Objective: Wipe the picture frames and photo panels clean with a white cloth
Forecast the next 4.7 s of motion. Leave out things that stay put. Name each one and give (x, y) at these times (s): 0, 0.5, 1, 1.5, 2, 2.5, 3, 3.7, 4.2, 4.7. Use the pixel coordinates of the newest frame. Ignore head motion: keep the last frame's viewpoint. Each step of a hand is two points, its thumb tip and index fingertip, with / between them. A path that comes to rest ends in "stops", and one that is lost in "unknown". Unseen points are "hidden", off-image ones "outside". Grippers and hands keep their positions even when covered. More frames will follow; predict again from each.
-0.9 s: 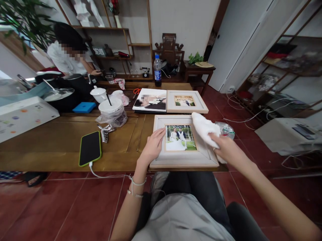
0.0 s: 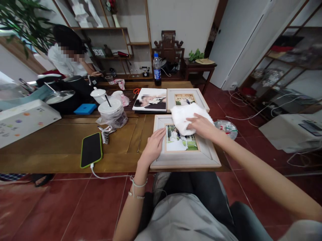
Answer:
white cloth: (190, 118) (213, 133) (219, 103) (195, 122) (199, 146) (192, 115) (199, 158) (190, 115) (196, 148) (190, 130)
right hand: (195, 126)/(186, 129) (223, 149)/(203, 144) (229, 120)/(215, 112) (198, 137)/(185, 132) (209, 164)/(188, 154) (193, 128)/(182, 120) (215, 176)/(186, 171) (195, 127)/(180, 121) (204, 165)/(183, 162) (200, 145)/(183, 140)

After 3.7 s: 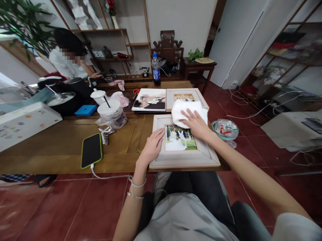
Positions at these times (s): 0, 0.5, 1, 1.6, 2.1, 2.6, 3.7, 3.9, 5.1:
white cloth: (189, 114) (195, 147) (189, 130) (190, 130) (189, 145) (187, 116) (185, 116) (185, 119) (184, 113)
right hand: (194, 127)/(179, 121) (203, 165)/(182, 162) (200, 145)/(182, 140) (198, 145)/(181, 141) (200, 163)/(179, 155) (192, 129)/(176, 124) (192, 128)/(174, 122) (190, 133)/(173, 130) (187, 127)/(173, 122)

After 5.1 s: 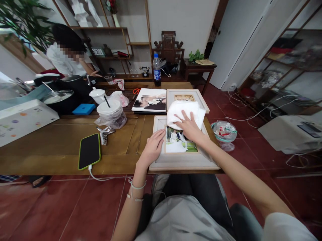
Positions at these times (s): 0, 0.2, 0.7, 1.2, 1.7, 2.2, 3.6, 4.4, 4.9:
white cloth: (185, 114) (185, 126) (188, 158) (185, 122) (187, 134) (189, 159) (213, 132) (179, 119) (207, 120)
right hand: (188, 128)/(173, 123) (188, 141)/(173, 137) (203, 180)/(176, 177) (193, 134)/(176, 128) (187, 151)/(170, 147) (212, 178)/(180, 175) (224, 148)/(206, 145) (183, 129)/(172, 130) (214, 132)/(202, 128)

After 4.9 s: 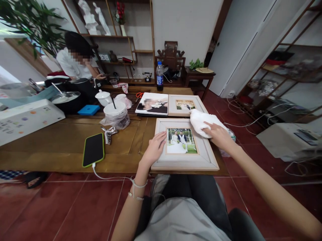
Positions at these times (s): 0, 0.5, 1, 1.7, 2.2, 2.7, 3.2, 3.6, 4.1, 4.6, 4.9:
white cloth: (207, 124) (196, 160) (212, 104) (202, 150) (196, 143) (193, 119) (194, 162) (191, 141) (190, 118) (195, 150) (188, 158)
right hand: (214, 135)/(202, 131) (218, 177)/(192, 168) (217, 124)/(207, 118) (210, 166)/(191, 160) (201, 158)/(183, 151) (198, 130)/(185, 125) (212, 179)/(186, 173) (204, 156)/(184, 150) (195, 129)/(182, 125) (209, 170)/(186, 165) (211, 177)/(184, 170)

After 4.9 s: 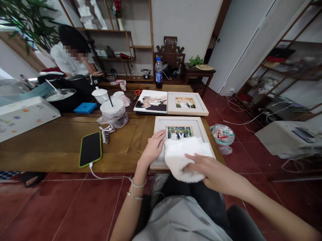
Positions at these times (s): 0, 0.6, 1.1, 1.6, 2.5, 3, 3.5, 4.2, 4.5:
white cloth: (187, 157) (184, 117) (183, 124) (187, 164) (169, 120) (200, 121) (198, 151) (181, 148) (197, 148)
right hand: (211, 176)/(183, 169) (195, 129)/(180, 121) (191, 136)/(175, 132) (204, 180)/(179, 179) (177, 127)/(162, 126) (209, 130)/(193, 127) (205, 169)/(184, 161) (174, 165)/(166, 163) (203, 165)/(186, 163)

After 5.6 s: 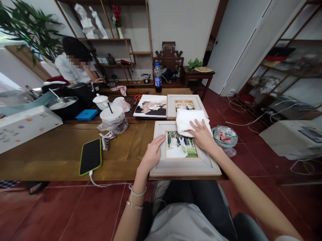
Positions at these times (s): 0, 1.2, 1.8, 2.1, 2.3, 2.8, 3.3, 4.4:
white cloth: (192, 123) (194, 121) (198, 163) (191, 149) (191, 136) (181, 132) (194, 162) (198, 133)
left hand: (158, 147)/(168, 137) (158, 147)/(167, 137) (158, 147)/(167, 138) (158, 147)/(168, 138) (158, 147)/(168, 137) (159, 145)/(168, 139) (160, 144)/(168, 141) (159, 141)/(154, 133)
right hand: (198, 135)/(186, 130) (203, 136)/(188, 127) (216, 186)/(189, 175) (209, 171)/(187, 157) (200, 153)/(183, 141) (186, 147)/(169, 138) (218, 177)/(189, 178) (210, 152)/(193, 146)

